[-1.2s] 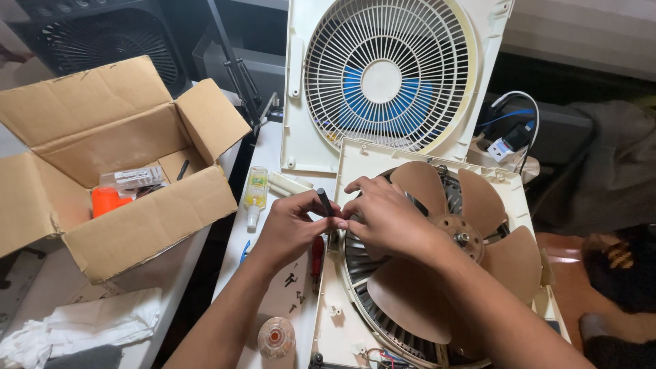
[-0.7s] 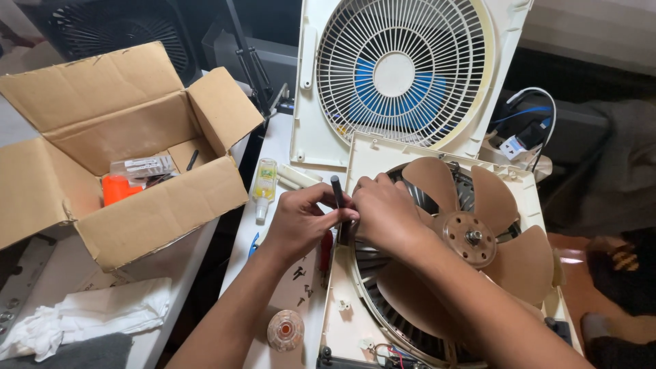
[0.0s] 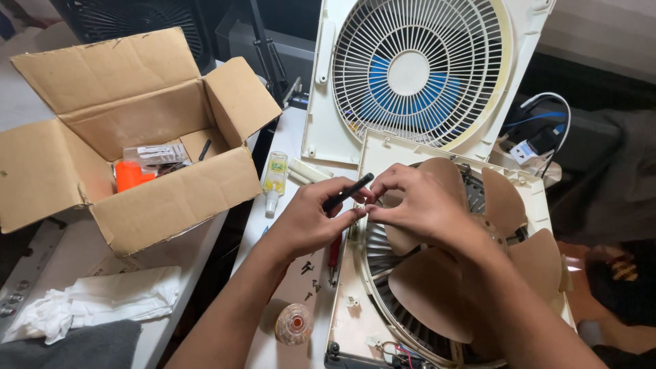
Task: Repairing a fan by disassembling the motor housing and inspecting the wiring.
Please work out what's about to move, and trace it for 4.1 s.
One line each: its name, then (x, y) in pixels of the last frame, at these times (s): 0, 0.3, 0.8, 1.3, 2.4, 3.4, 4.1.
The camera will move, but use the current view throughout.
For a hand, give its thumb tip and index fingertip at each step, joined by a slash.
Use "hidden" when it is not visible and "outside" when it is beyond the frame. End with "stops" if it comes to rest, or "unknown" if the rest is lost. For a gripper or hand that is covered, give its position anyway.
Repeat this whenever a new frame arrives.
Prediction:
black slim screwdriver: (347, 193) (349, 216) (316, 260) (287, 211) hidden hidden hidden
left hand: (361, 214)/(364, 200) (359, 233)/(359, 225) (306, 272)/(309, 262) (286, 241)/(300, 217) (595, 275)/(606, 270) (574, 271)/(582, 265) (574, 270)/(574, 263)
right hand: (368, 212)/(376, 209) (368, 227)/(374, 226) (398, 280)/(383, 266) outside/(640, 256) (611, 259)/(627, 254) (609, 263)/(622, 257) (608, 261)/(617, 258)

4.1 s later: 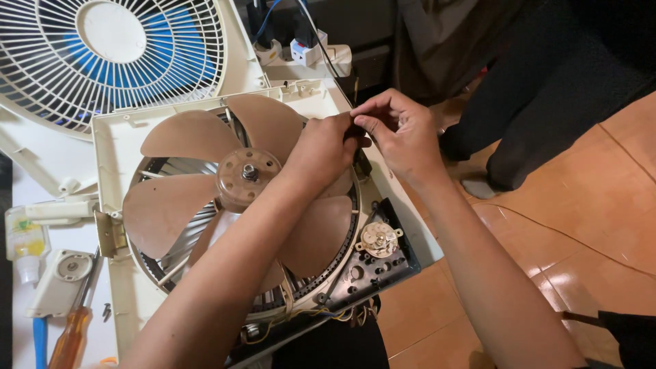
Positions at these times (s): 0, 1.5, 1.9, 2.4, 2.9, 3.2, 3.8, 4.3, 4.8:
black slim screwdriver: hidden (355, 125) (353, 119) (361, 113) (354, 121) (353, 128) (334, 98) (257, 108) (32, 253)
left hand: (351, 140)/(354, 132) (357, 139)/(358, 132) (353, 139)/(351, 119) (355, 142)/(353, 134) (369, 142)/(347, 130) (368, 147)/(358, 126) (373, 99)/(359, 96) (279, 149)/(277, 129) (55, 276)/(57, 268)
right hand: (352, 119)/(353, 112) (349, 112)/(351, 99) (344, 118)/(346, 101) (359, 117)/(347, 90) (363, 162)/(366, 148) (363, 162)/(365, 150) (353, 156)/(363, 140) (319, 125)/(320, 120) (118, 282)/(118, 264)

